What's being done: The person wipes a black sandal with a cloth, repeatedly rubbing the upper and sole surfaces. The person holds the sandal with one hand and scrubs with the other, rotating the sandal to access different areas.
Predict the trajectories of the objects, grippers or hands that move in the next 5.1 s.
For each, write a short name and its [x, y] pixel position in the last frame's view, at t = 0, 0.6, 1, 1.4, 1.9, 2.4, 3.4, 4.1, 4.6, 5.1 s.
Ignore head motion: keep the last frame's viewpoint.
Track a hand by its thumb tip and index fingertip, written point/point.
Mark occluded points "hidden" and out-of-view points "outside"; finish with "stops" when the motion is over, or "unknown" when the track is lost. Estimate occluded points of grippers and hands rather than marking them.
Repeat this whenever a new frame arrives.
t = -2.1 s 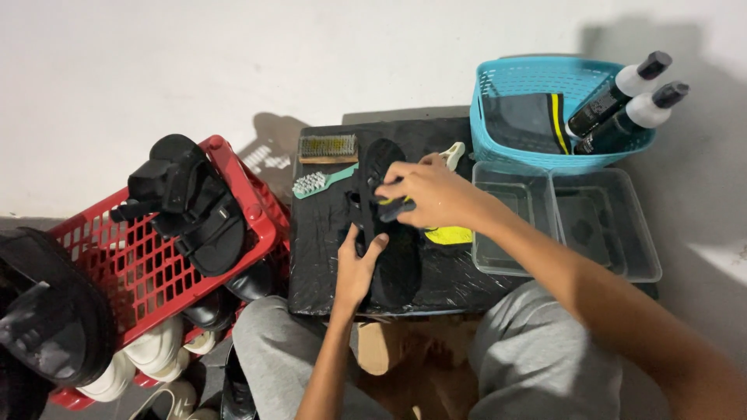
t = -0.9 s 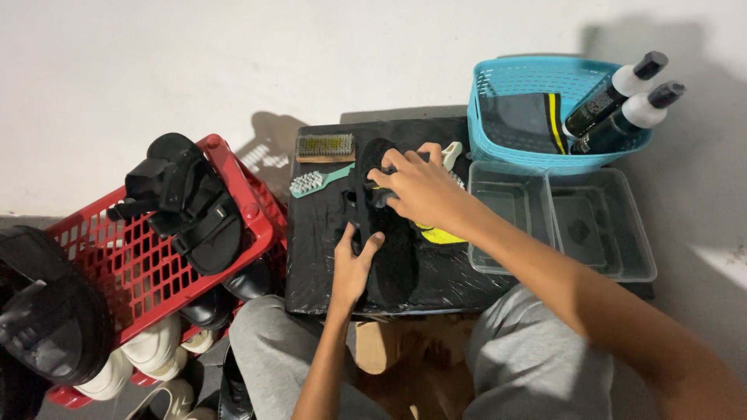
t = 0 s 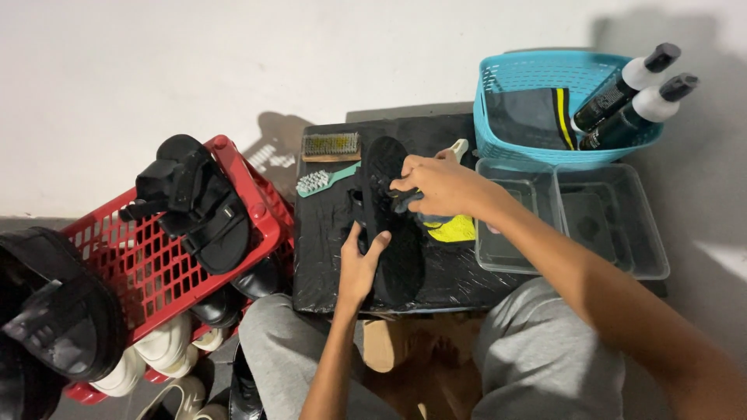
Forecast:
grey and yellow cloth: [427, 210] [423, 209] [423, 209] [425, 209] [424, 210] [423, 206] [414, 195] [413, 206] [412, 200] [419, 210]
right hand: [410, 205]/[394, 185] [407, 202]/[387, 182] [406, 204]/[396, 186] [399, 202]/[404, 187] [396, 212]/[406, 196] [404, 200]/[389, 186] [421, 205]/[370, 154] [402, 220]/[381, 177] [396, 217]/[382, 166] [408, 223]/[386, 186]

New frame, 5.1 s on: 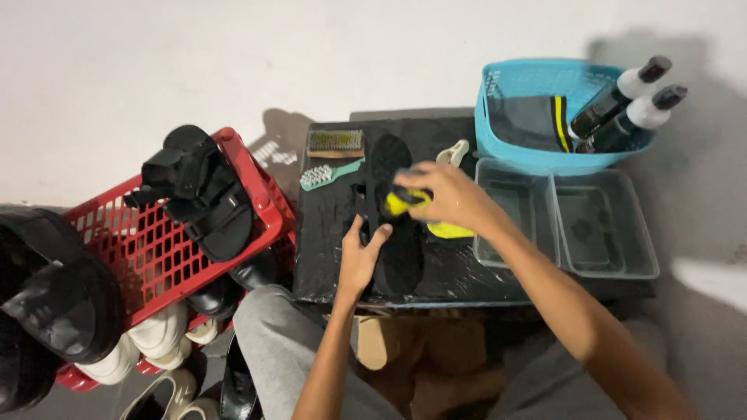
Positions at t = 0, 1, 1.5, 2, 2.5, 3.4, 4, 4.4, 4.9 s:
black sandal: [391, 217] [391, 217] [391, 217] [398, 216] [398, 219] [397, 221] [397, 218] [408, 216] [398, 222]
grey and yellow cloth: [421, 204] [418, 193] [415, 194] [414, 185] [414, 190] [411, 199] [414, 192] [438, 187] [427, 198]
left hand: [388, 225]/[364, 211] [392, 223]/[370, 203] [392, 223]/[371, 203] [396, 223]/[373, 205] [400, 224]/[378, 205] [398, 222]/[377, 202] [400, 223]/[382, 201] [410, 226]/[388, 200] [399, 234]/[373, 207]
right hand: [411, 216]/[391, 180] [401, 197]/[395, 161] [404, 205]/[378, 171] [380, 203]/[399, 125] [408, 209]/[382, 166] [416, 215]/[389, 180] [408, 206]/[390, 168] [396, 195]/[410, 152] [386, 210]/[400, 156]

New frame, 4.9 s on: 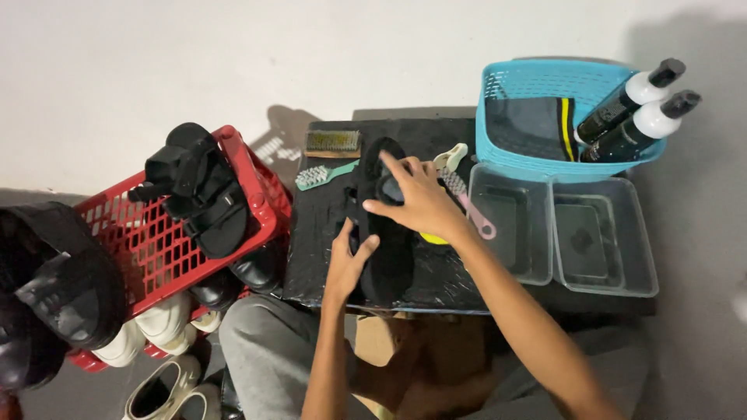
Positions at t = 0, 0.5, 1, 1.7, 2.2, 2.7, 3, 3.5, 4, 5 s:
grey and yellow cloth: [407, 199] [416, 215] [422, 206] [426, 177] [408, 201] [414, 188] [427, 170] [427, 172] [424, 178] [419, 186]
left hand: [381, 234]/[360, 205] [372, 261]/[358, 228] [381, 260]/[367, 226] [386, 242]/[369, 205] [383, 244]/[367, 215] [385, 244]/[378, 210] [382, 245]/[372, 215] stops
right hand: [364, 211]/[384, 157] [405, 232]/[380, 182] [398, 220]/[388, 156] [403, 173]/[416, 107] [396, 223]/[399, 184] [393, 194]/[387, 159] [406, 162]/[403, 134] [405, 169]/[396, 140] [399, 179]/[387, 148] [394, 203]/[396, 134]

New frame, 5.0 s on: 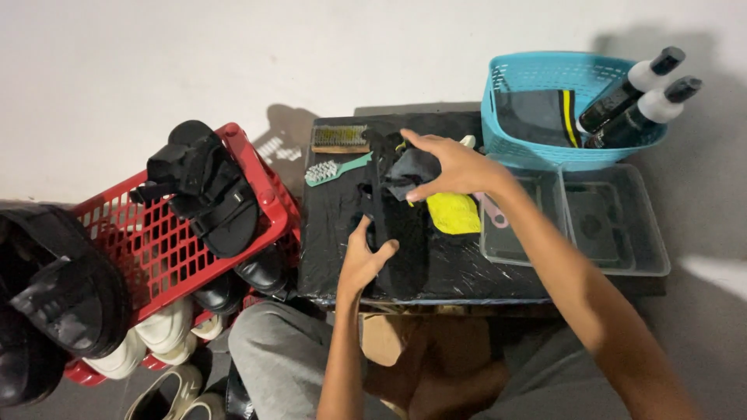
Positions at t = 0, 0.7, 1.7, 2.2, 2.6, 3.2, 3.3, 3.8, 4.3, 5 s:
grey and yellow cloth: [426, 183] [421, 191] [420, 185] [423, 197] [417, 184] [416, 192] [418, 202] [414, 200] [409, 184] [411, 191]
right hand: [403, 201]/[400, 132] [404, 193]/[396, 162] [407, 186]/[388, 149] [420, 202]/[392, 167] [406, 185]/[390, 149] [406, 203]/[388, 165] [412, 216]/[392, 180] [409, 209]/[389, 175] [388, 197]/[382, 145] [396, 197]/[385, 162]

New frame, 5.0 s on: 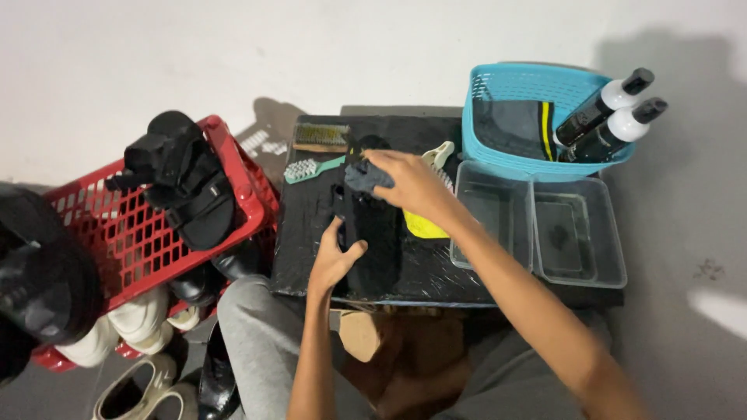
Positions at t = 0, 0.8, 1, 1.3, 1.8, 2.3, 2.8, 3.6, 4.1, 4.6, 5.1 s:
grey and yellow cloth: [388, 188] [365, 193] [383, 179] [365, 186] [373, 175] [395, 176] [371, 199] [396, 181] [366, 191] [364, 189] [361, 167]
left hand: [353, 247]/[348, 222] [357, 234]/[351, 205] [361, 232]/[349, 201] [358, 233]/[353, 206] [351, 235]/[342, 212] [356, 235]/[352, 208] [358, 234]/[353, 204] [353, 234]/[344, 206] [359, 232]/[349, 198] stops
right hand: [373, 193]/[364, 158] [370, 210]/[351, 172] [376, 183]/[362, 141] [362, 201]/[347, 166] [366, 184]/[358, 147] [383, 178]/[379, 143] [366, 214]/[361, 189] [392, 180]/[381, 153] [374, 205]/[359, 185] [366, 205]/[354, 183] [334, 168]/[342, 134]

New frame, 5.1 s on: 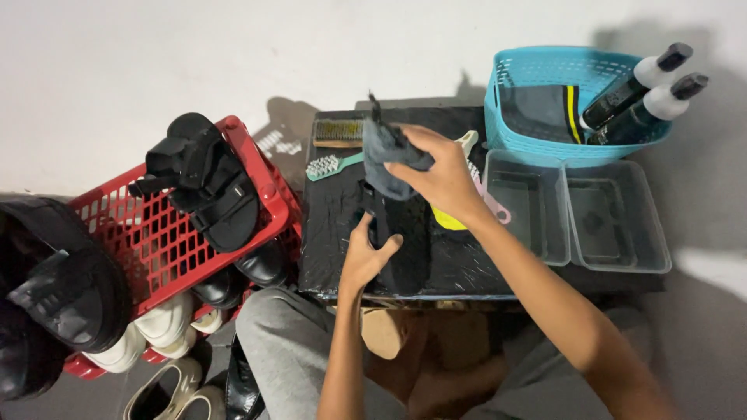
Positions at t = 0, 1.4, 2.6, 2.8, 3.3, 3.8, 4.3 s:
grey and yellow cloth: [406, 167] [437, 179] [415, 181] [420, 157] [424, 182] [421, 196] [418, 184]
left hand: [400, 235]/[388, 202] [389, 240]/[376, 210] [391, 243]/[375, 210] [394, 244]/[375, 212] [392, 248]/[376, 214] [401, 241]/[387, 206] [397, 243]/[385, 209]
right hand: [377, 169]/[385, 134] [433, 182]/[425, 149] [406, 200]/[397, 159] [402, 166]/[418, 104] [414, 194]/[399, 156] [412, 207]/[399, 178] [401, 197]/[399, 172]

